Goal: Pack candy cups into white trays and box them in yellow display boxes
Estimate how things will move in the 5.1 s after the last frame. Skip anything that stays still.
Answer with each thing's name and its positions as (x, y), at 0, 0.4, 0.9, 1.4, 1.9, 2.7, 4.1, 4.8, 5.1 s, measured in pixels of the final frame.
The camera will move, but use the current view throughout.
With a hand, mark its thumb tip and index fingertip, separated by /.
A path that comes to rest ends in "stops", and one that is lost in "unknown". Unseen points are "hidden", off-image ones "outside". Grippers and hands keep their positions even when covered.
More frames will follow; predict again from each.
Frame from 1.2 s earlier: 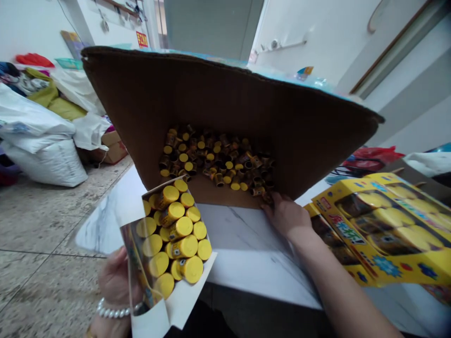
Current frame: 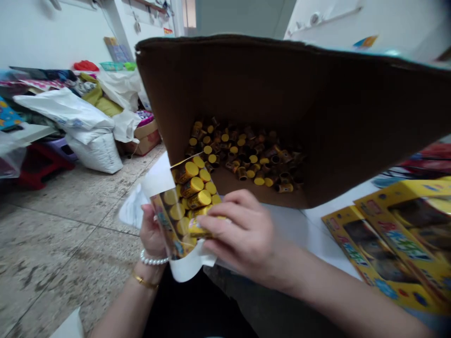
yellow display box filled with candy cups: (185, 211) (180, 211) (186, 215) (181, 214) (176, 213) (182, 219) (183, 221) (189, 218) (186, 220)
yellow-lidded candy cup: (201, 226) (199, 235) hidden hidden hidden hidden hidden hidden hidden
yellow-lidded candy cup: (285, 187) (285, 187) (280, 193) (194, 214) (188, 215) hidden hidden hidden hidden
yellow-lidded candy cup: hidden hidden hidden hidden hidden (295, 185) (205, 207) hidden hidden
yellow-lidded candy cup: hidden hidden hidden hidden hidden hidden hidden (268, 190) (201, 186)
right hand: (207, 236)/(202, 219) (203, 242)/(190, 219) (277, 195)/(280, 191) (205, 222)/(193, 202) (200, 225)/(196, 216) (292, 189)/(301, 177) (215, 203)/(206, 192) (260, 191)/(263, 188) (206, 194)/(211, 181)

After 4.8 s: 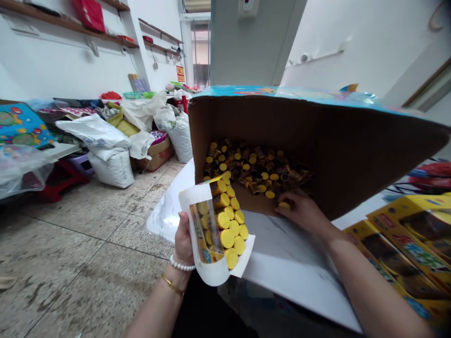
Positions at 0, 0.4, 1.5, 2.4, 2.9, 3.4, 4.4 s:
yellow display box filled with candy cups: (218, 228) (216, 230) (224, 228) (218, 223) (247, 235) (245, 237) (248, 239)
yellow-lidded candy cup: (285, 205) (234, 198) hidden hidden hidden hidden hidden
left hand: (185, 210)/(211, 203) (187, 213)/(213, 207) (196, 207)/(222, 209) (184, 206)/(213, 196) (228, 251)/(246, 261) (165, 231)/(169, 219) (222, 227)/(216, 211)
right hand: (277, 206)/(279, 203) (239, 205)/(242, 194) (287, 192)/(284, 185) (243, 199)/(239, 190) (262, 171)/(245, 189) (289, 232)/(283, 219) (278, 229)/(280, 216)

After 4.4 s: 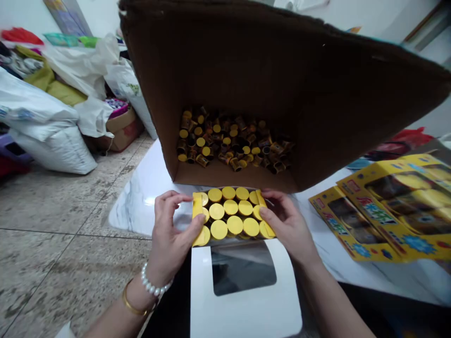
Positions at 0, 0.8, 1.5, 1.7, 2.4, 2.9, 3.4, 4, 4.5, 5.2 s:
yellow display box filled with candy cups: (230, 221) (233, 222) (236, 211) (237, 208) (240, 212) (242, 217) (248, 220) (241, 219) stops
left hand: (201, 212)/(193, 196) (208, 242)/(201, 214) unknown
right hand: (262, 206)/(263, 191) (274, 234)/(261, 210) unknown

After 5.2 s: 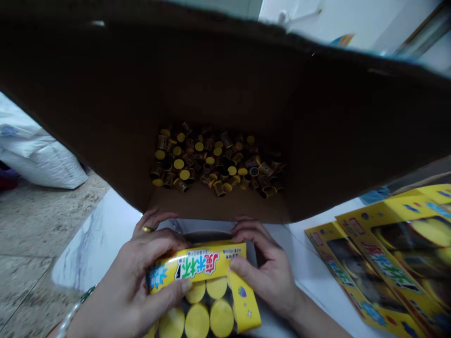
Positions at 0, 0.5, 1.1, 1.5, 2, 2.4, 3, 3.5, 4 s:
yellow display box filled with candy cups: (203, 293) (203, 293) (204, 293) (203, 297) (202, 297) (201, 303) (202, 298) (200, 297) (201, 291)
left hand: (184, 284)/(189, 259) (223, 207)/(229, 191) (193, 258)/(200, 242) (147, 265)/(160, 242) (159, 258)/(153, 246) (132, 284)/(149, 247) (173, 276)/(169, 238) (179, 278)/(171, 248) (172, 243)/(174, 240)

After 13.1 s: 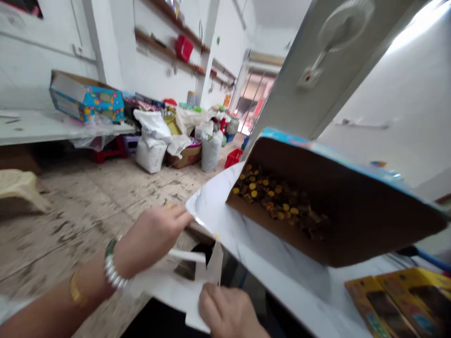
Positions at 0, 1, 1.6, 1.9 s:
empty yellow display box: (182, 280) (188, 285) (205, 289) (204, 291)
left hand: (184, 224)/(188, 233) (189, 314)/(178, 274) (190, 307)/(191, 283) (192, 322)/(194, 285)
right hand: (206, 312)/(197, 312) (213, 322)/(210, 323) (219, 321)/(221, 291) (219, 329)/(216, 301)

